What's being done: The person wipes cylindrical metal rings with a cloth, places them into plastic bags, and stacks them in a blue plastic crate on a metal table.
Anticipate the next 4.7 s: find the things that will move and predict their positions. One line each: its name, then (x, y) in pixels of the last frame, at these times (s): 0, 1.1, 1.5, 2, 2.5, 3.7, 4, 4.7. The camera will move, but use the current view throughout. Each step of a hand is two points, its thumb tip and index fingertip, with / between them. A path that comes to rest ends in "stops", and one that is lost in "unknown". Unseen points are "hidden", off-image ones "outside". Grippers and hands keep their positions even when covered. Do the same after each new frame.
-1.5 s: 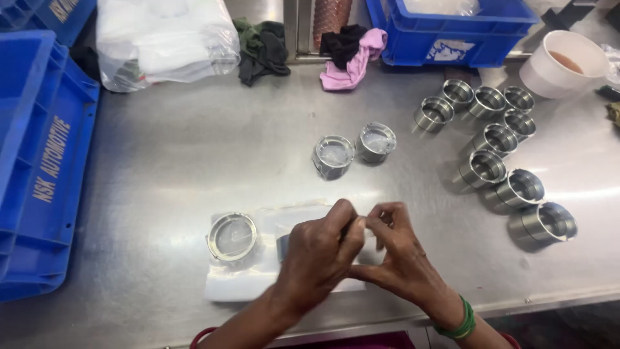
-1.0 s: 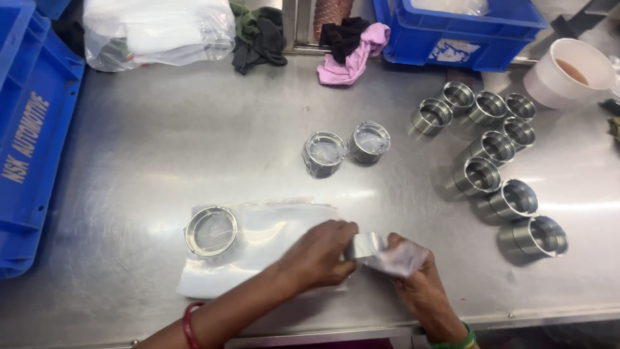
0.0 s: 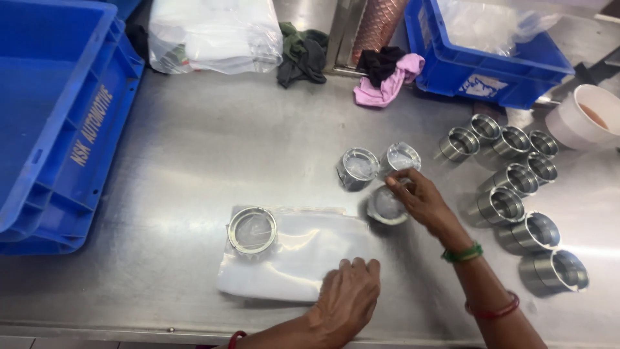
steel ring: (459, 144) (379, 263) (367, 268) (384, 268) (404, 274) (415, 198) stops
steel ring: (499, 207) (499, 207) (499, 207) (499, 207) (499, 207) (465, 245) (418, 279) (315, 264)
left hand: (363, 290)/(366, 278) (344, 268)/(337, 271) (358, 256)/(348, 254) (389, 289)/(388, 245) (402, 302)/(390, 269) (344, 282)/(340, 280) (359, 293)/(340, 286) (395, 264)/(384, 257)
right hand: (392, 183)/(394, 180) (382, 268)/(372, 244) (372, 251)/(377, 247) (398, 282)/(402, 267) (399, 305)/(411, 278) (446, 254)/(468, 219) (399, 291)/(420, 242) (365, 283)/(379, 246)

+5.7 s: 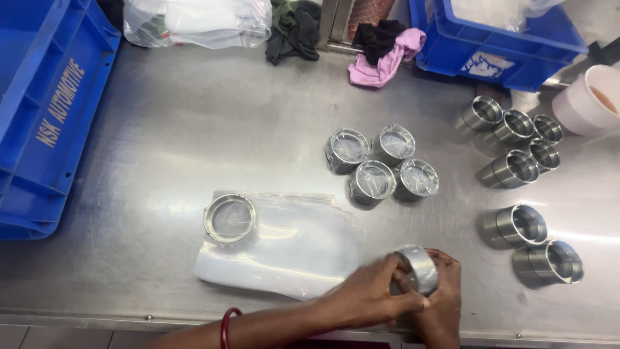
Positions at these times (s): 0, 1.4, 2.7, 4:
steel ring: (415, 269) (417, 143) stops
steel ring: (512, 170) (409, 246) (391, 262) (441, 177)
left hand: (417, 313)/(394, 271) (350, 263)/(343, 268) (375, 267)/(376, 255) (350, 286)/(336, 280)
right hand: (396, 279)/(418, 254) (388, 263)/(413, 219) (397, 289)/(394, 274) (485, 224)/(519, 209)

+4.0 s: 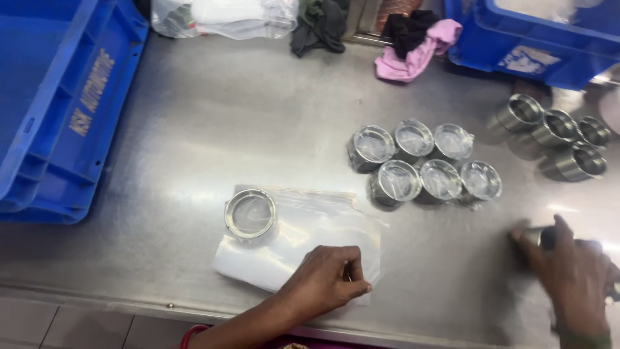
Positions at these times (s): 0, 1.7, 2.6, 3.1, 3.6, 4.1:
steel ring: (542, 240) (403, 261) (454, 222) stops
steel ring: (605, 276) (605, 276) (605, 276) (453, 287) (372, 258) (388, 268)
left hand: (367, 288)/(354, 280) (388, 269)/(387, 247) (353, 277)/(353, 275) (363, 276)/(357, 259) (371, 254)/(355, 246) (376, 298)/(382, 244)
right hand: (515, 238)/(555, 226) (403, 284)/(410, 267) (524, 230)/(533, 225) (437, 293)/(472, 258) (390, 250)/(394, 236) (411, 285)/(413, 273)

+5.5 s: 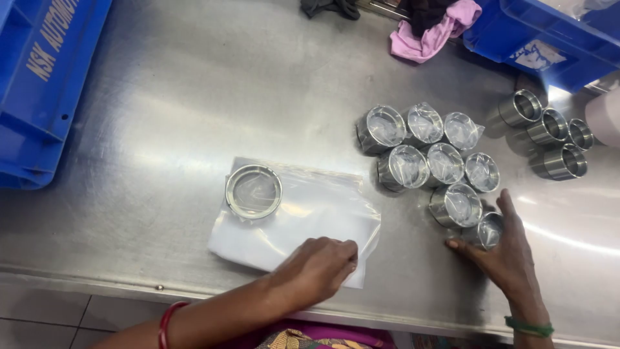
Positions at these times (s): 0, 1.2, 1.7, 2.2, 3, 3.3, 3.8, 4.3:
steel ring: (487, 231) (415, 148) stops
steel ring: (520, 109) (509, 115) (446, 191) stops
steel ring: (548, 127) (548, 127) (548, 127) (534, 191) (407, 285) (375, 255) (391, 280) (395, 254)
left hand: (349, 263)/(347, 261) (327, 256)/(316, 258) (336, 265)/(328, 264) (347, 260)/(335, 251) (361, 254)/(353, 257) (363, 249)/(350, 247) (419, 290)/(414, 262) (377, 262)/(383, 240)
right hand: (454, 241)/(511, 191) (514, 119)/(534, 112) (472, 178)/(505, 159) (488, 197)/(518, 181) (408, 295)/(392, 238) (379, 248)/(391, 230) (381, 283)/(392, 258) (385, 288)/(393, 264)

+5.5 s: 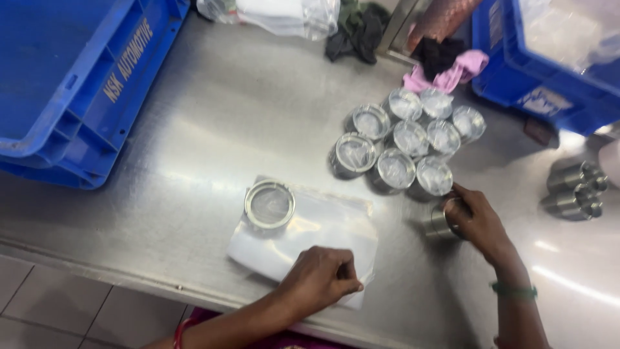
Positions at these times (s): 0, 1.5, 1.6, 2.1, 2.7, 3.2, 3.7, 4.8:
steel ring: (446, 218) (408, 272) (414, 271) (475, 239) (473, 158) stops
steel ring: (575, 203) (575, 203) (575, 203) (575, 203) (575, 203) (545, 230) (386, 268) (412, 274)
steel ring: (578, 176) (578, 176) (578, 176) (578, 176) (586, 172) (553, 206) (542, 245) (542, 245)
left hand: (359, 281)/(351, 277) (393, 290)/(388, 265) (402, 290)/(396, 262) (380, 314)/(381, 253) (338, 281)/(337, 277) (350, 264)/(348, 262) (357, 252)/(350, 253) (395, 281)/(391, 255)
right hand: (449, 200)/(458, 184) (404, 298)/(408, 291) (406, 298)/(412, 287) (482, 223)/(480, 225) (525, 141)/(551, 143) (524, 221)/(563, 212) (383, 272)/(397, 227) (403, 291)/(401, 283)

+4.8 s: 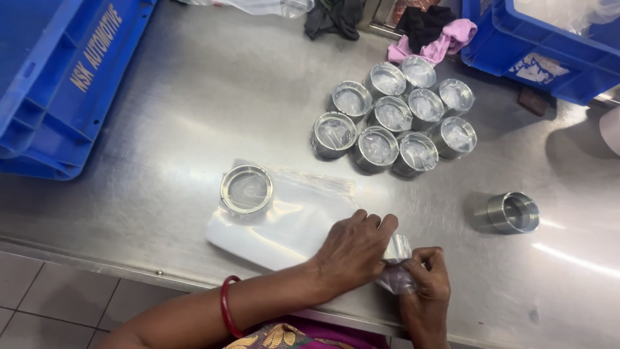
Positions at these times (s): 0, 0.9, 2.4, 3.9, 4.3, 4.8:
steel ring: (395, 249) (460, 170) stops
steel ring: (511, 213) (511, 213) (355, 228) (389, 260) (339, 251) (469, 221)
left hand: (383, 260)/(378, 234) (339, 278)/(344, 264) (417, 274)/(416, 249) (377, 284)/(367, 249) (352, 287)/(338, 275) (87, 120)/(14, 85)
right hand: (392, 270)/(390, 262) (476, 153)/(473, 155) (387, 260)/(411, 232) (403, 256)/(402, 241) (357, 232)/(360, 236) (484, 189)/(477, 196)

